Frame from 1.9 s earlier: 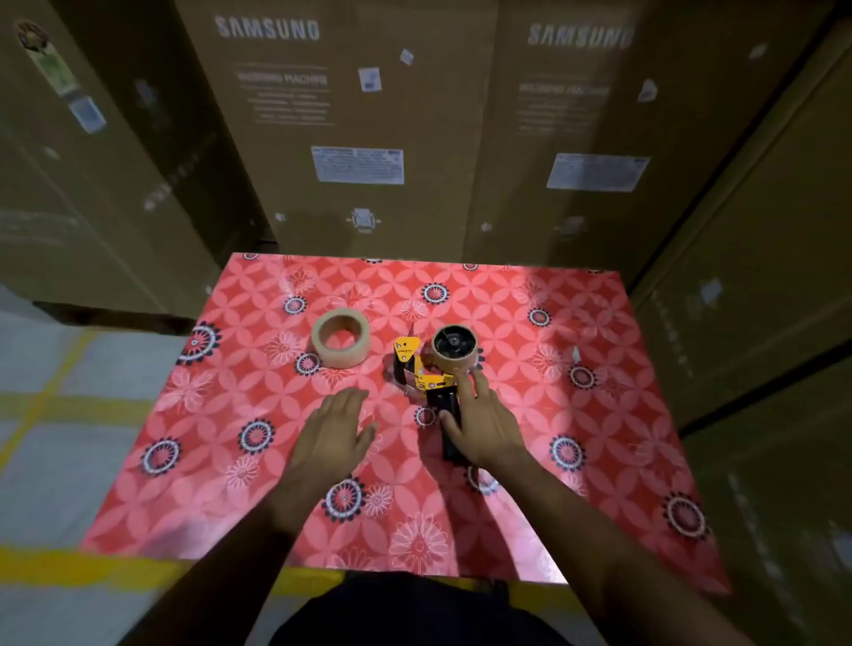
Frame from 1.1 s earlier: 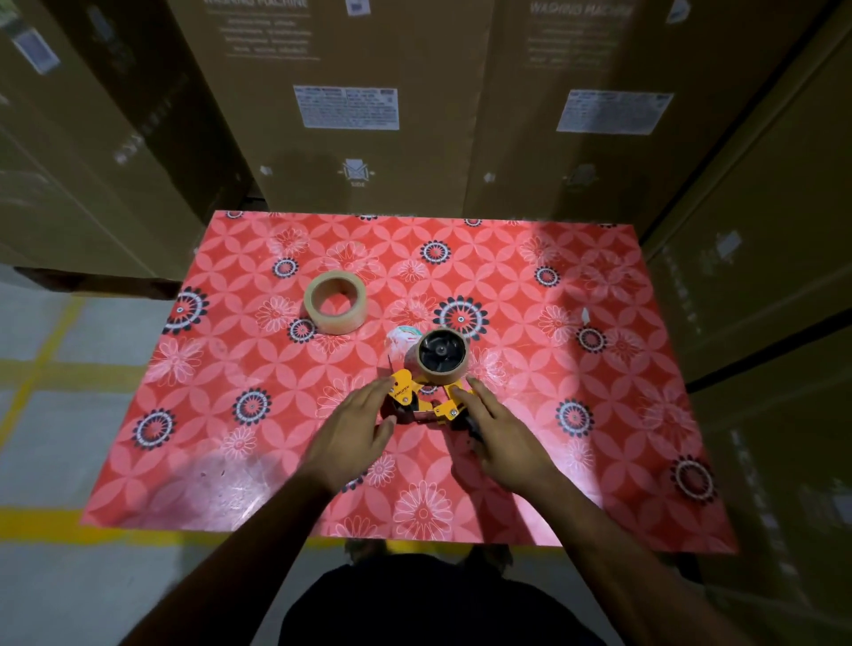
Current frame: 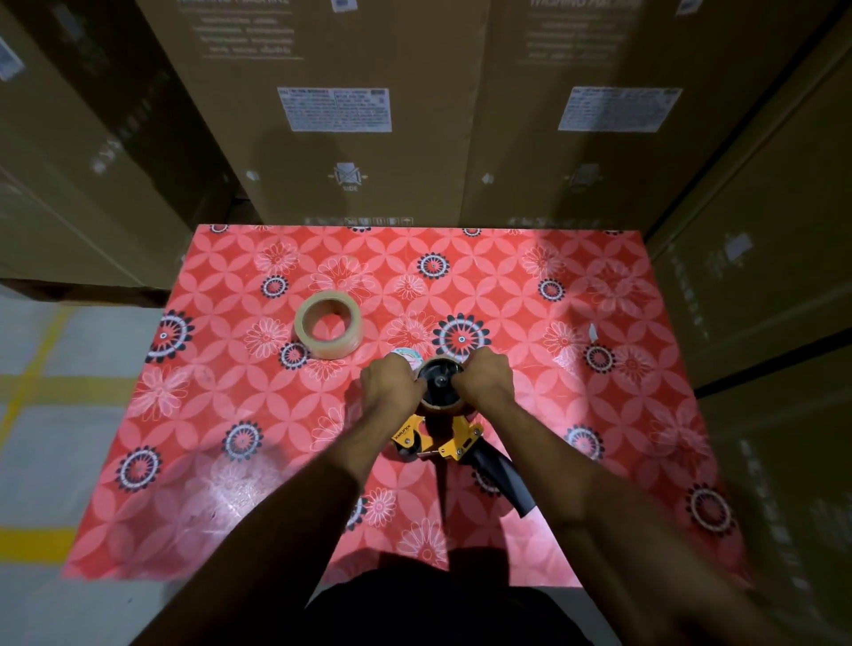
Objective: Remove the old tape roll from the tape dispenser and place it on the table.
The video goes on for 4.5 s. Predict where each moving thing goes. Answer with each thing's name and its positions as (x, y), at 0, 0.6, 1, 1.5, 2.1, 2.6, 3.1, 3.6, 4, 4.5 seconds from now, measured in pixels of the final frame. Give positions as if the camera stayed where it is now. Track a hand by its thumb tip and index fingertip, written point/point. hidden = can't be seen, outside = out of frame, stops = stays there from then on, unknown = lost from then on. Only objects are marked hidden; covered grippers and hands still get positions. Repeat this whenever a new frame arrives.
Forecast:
left hand: (421, 382)/(407, 391) (420, 388)/(410, 379) (423, 390)/(408, 392) (382, 354)/(420, 385) (379, 352)/(413, 373) (380, 352)/(406, 380) (385, 357)/(408, 385) (390, 354)/(408, 386) (390, 354)/(412, 396) (384, 354)/(399, 383)
right hand: (461, 382)/(467, 378) (459, 380)/(466, 369) (462, 384)/(465, 375) (469, 394)/(464, 383) (461, 394)/(459, 375) (453, 401)/(457, 368) (460, 394)/(464, 363) (464, 384)/(468, 372) stops

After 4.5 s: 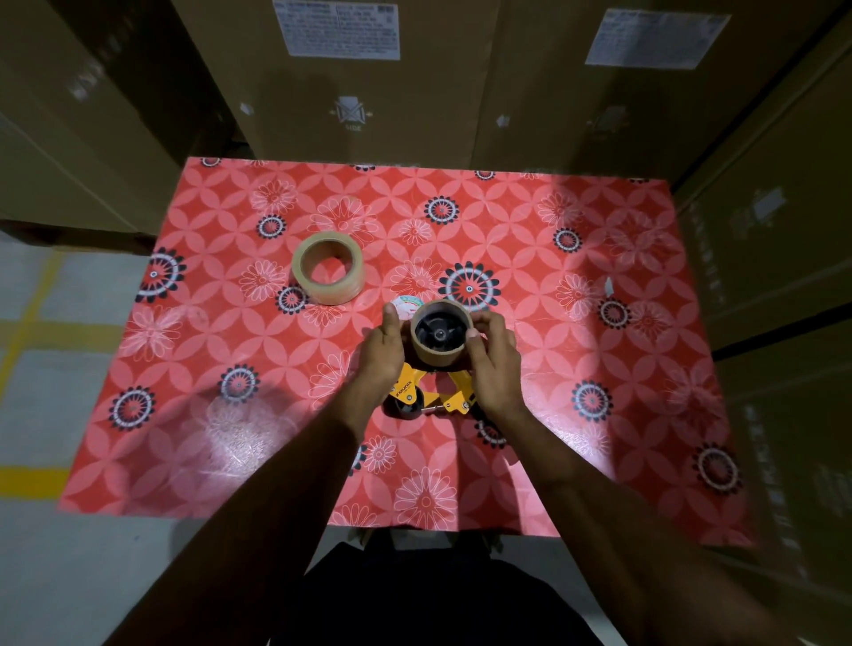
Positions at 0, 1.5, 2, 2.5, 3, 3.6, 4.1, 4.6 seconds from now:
left hand: (387, 297)/(401, 332) (399, 299)/(420, 345) (402, 301)/(419, 348) (399, 302)/(421, 343) (396, 301)/(421, 336) (396, 308)/(408, 354) (399, 302)/(419, 344) (403, 301)/(426, 329)

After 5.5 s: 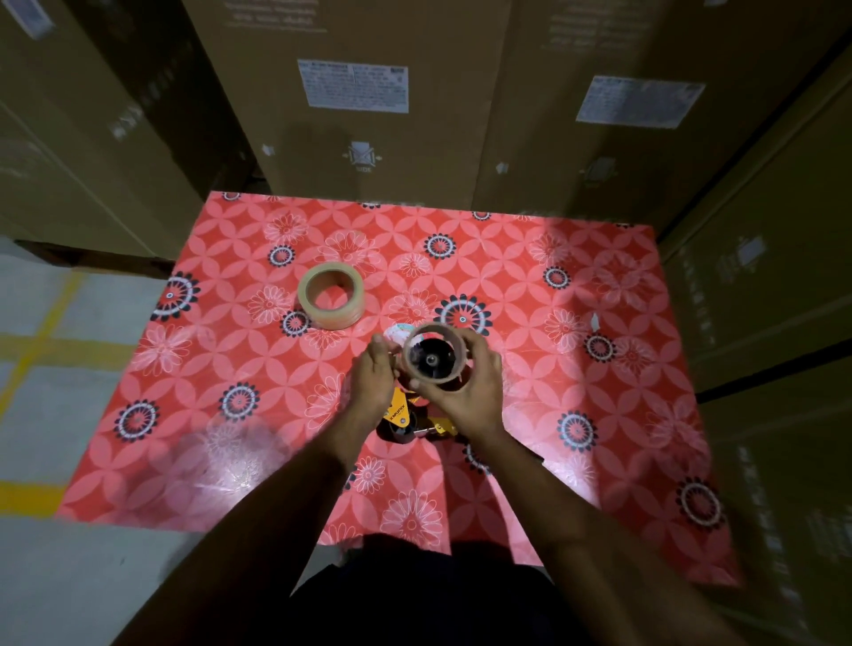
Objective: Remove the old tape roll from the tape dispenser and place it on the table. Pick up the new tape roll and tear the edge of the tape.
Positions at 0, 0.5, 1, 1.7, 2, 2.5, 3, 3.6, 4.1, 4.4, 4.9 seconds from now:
yellow and black tape dispenser: (429, 409) (441, 405) (430, 402) (418, 351) (417, 351) (428, 362) stops
nearly empty brown tape roll: (434, 356) (530, 333) (534, 325) stops
full clear tape roll: (332, 294) (332, 294) (332, 294) (332, 294) (328, 291) (365, 331) (407, 373) (417, 393) (424, 400) stops
left hand: (376, 328)/(405, 352) (412, 403)/(414, 373) (403, 427)/(398, 391) (337, 365)/(338, 327) (320, 320)/(351, 282) (364, 317)/(357, 290) (389, 354)/(400, 332) (413, 401)/(419, 353) (416, 416)/(414, 362) (412, 401)/(413, 356) (412, 415)/(408, 362)
right hand: (417, 375)/(451, 338) (507, 351)/(550, 328) (433, 444)/(425, 395) (398, 373)/(415, 337) (401, 378)/(411, 340) (377, 328)/(369, 293) (407, 368)/(401, 322) (428, 371)/(426, 339) (439, 382)/(426, 353) (435, 383)/(426, 358) (425, 398)/(420, 357)

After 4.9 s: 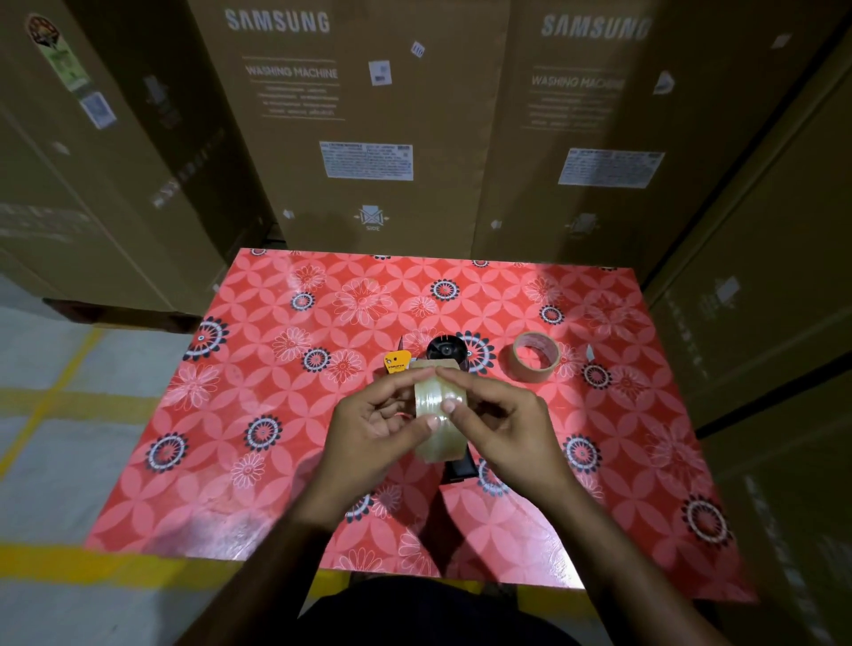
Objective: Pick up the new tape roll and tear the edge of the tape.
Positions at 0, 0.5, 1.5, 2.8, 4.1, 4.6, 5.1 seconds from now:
full clear tape roll: (439, 412) (436, 416) (447, 424) (443, 416) (439, 420) (441, 426) (455, 433)
left hand: (433, 420)/(429, 372) (430, 406)/(428, 377) (443, 451)/(434, 378) (441, 434)/(434, 376) (431, 402)/(428, 406) (386, 358)/(412, 367) (435, 414)/(432, 404)
right hand: (444, 401)/(438, 368) (445, 402)/(435, 373) (450, 410)/(448, 386) (445, 421)/(457, 386) (423, 424)/(432, 416) (435, 432)/(428, 417) (434, 405)/(438, 428)

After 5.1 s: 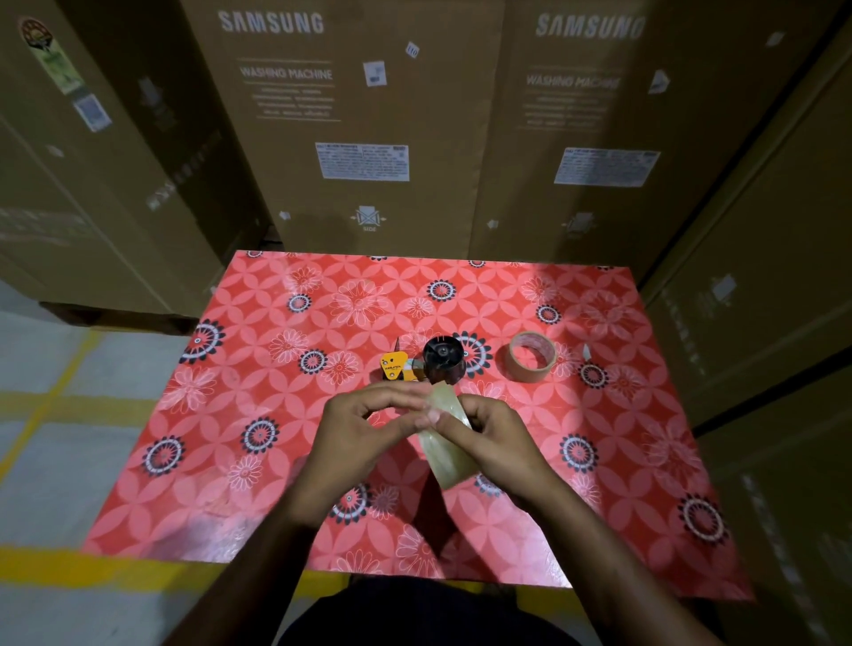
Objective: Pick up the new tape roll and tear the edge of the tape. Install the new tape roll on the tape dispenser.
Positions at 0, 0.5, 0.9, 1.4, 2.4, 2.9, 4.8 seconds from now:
full clear tape roll: (450, 434) (432, 434) (433, 425) (435, 417) (445, 362) (444, 338) (442, 360)
left hand: (430, 416)/(427, 406) (397, 380)/(404, 389) (379, 370)/(390, 379) (360, 361)/(372, 366) (379, 374)/(386, 378) (372, 364)/(371, 357) (375, 426)/(399, 377)
right hand: (429, 407)/(433, 430) (424, 435)/(422, 428) (424, 433)/(430, 423) (432, 426)/(443, 424) (437, 397)/(457, 329) (431, 368)/(445, 305) (421, 451)/(425, 389)

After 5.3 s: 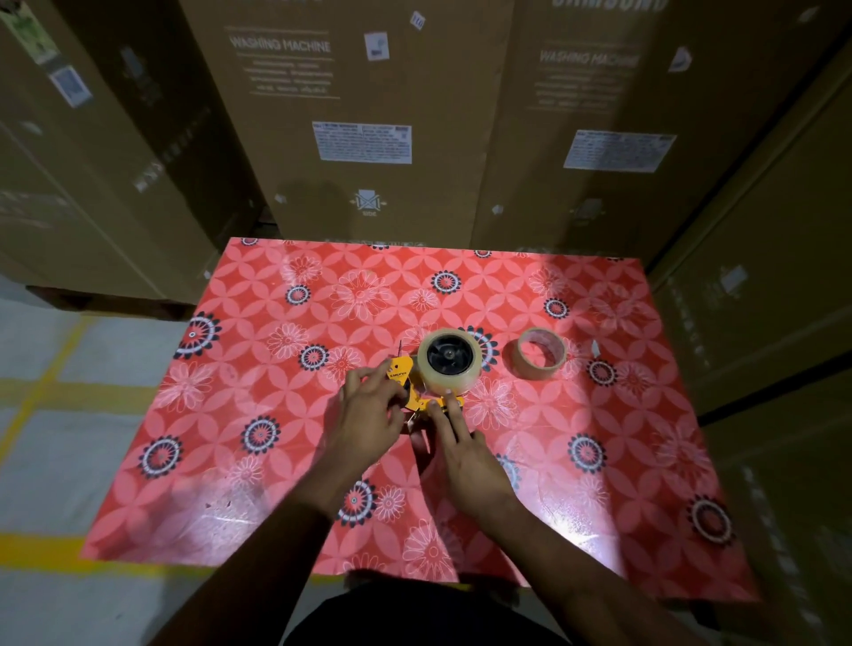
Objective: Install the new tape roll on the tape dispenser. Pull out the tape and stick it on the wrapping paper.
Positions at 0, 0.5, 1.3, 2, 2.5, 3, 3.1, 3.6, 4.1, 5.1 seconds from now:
yellow and black tape dispenser: (433, 397) (433, 397) (433, 397) (435, 399) (431, 401) (427, 402) (429, 402) (440, 400) (434, 398) (314, 413)
full clear tape roll: (449, 360) (449, 360) (449, 360) (448, 360) (449, 360) (448, 361) (448, 361) (448, 360) (447, 361) (333, 356)
left hand: (396, 406)/(402, 405) (417, 405)/(419, 395) (422, 403)/(418, 413) (391, 431)/(375, 441) (346, 448)/(331, 456) (339, 446)/(334, 447) (337, 442)/(338, 436) (334, 438)/(338, 436) (329, 423)/(329, 432) (229, 419)/(229, 415)

